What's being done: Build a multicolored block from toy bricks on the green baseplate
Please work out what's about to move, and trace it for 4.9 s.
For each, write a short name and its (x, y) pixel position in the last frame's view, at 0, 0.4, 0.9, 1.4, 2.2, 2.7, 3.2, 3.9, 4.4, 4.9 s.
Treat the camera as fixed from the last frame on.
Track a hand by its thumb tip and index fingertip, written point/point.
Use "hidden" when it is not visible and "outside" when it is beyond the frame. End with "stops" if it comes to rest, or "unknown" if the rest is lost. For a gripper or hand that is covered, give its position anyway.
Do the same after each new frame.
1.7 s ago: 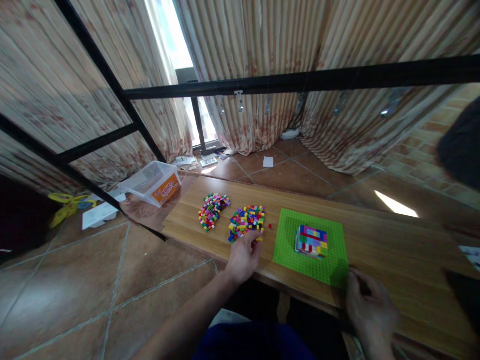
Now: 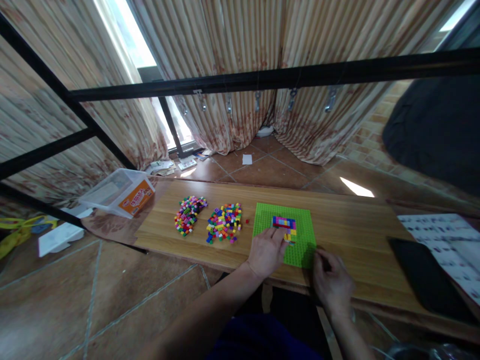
blue toy brick: (209, 241) (209, 241) (209, 241) (209, 241) (209, 241) (205, 234) (243, 240) (249, 246) (215, 240) hidden
left hand: (287, 242)/(288, 235) (285, 242)/(290, 240) (286, 242)/(290, 241) (284, 244)/(291, 235) (207, 247)/(207, 239) (204, 237)/(206, 236) (242, 245)/(244, 240) (245, 250)/(251, 248) (212, 244)/(218, 240) (216, 229)/(222, 226)

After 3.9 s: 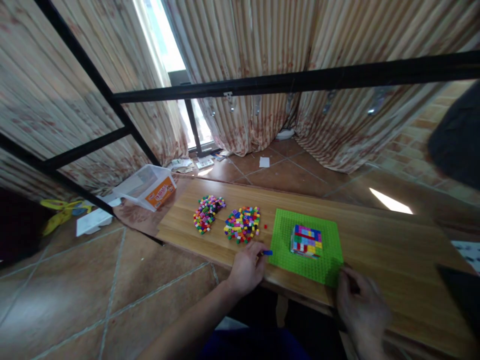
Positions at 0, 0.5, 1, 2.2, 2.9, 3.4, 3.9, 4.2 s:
blue toy brick: (268, 252) (233, 241) hidden (233, 239) stops
left hand: (263, 256)/(269, 254) (229, 245)/(235, 242) (233, 231)/(239, 228) (290, 244)/(295, 246) (296, 242)/(301, 240) (297, 243)/(300, 240) (299, 244)/(298, 240) (287, 239)/(289, 239)
right hand: (342, 274)/(342, 270) (342, 278)/(342, 272) (342, 276)/(343, 271) (341, 273)/(339, 269) (341, 272)/(338, 268) (327, 249)/(331, 244) (311, 241)/(319, 234) (322, 244)/(326, 238)

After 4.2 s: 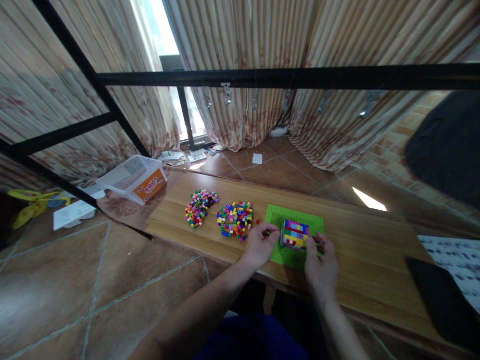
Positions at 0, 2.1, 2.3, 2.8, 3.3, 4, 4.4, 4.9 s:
pink toy brick: hidden hidden hidden (260, 232) (280, 238) (286, 239) stops
left hand: (278, 234)/(279, 234) (229, 220)/(232, 219) (229, 219)/(230, 219) (260, 230)/(261, 234) (282, 233)/(282, 237) (285, 236)/(285, 237) stops
right hand: (310, 239)/(313, 233) (334, 267)/(334, 261) (335, 265)/(334, 262) (335, 263)/(332, 260) (333, 263)/(331, 260) (333, 263)/(330, 259) (327, 259)/(325, 254) (294, 243)/(292, 238)

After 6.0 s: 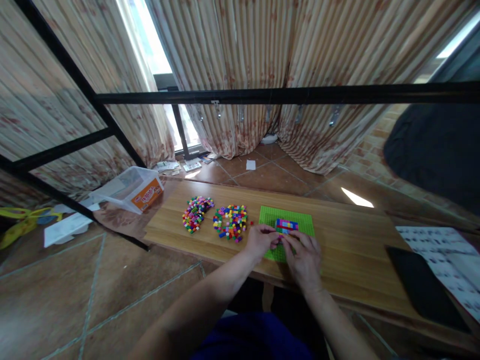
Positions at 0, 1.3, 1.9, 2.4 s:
left hand: (281, 233)/(276, 233) (279, 234)/(278, 235) (257, 235)/(257, 239) (216, 248)/(218, 247)
right hand: (284, 241)/(283, 236) (287, 243)/(282, 239) (310, 259)/(307, 253) (258, 266)/(256, 262)

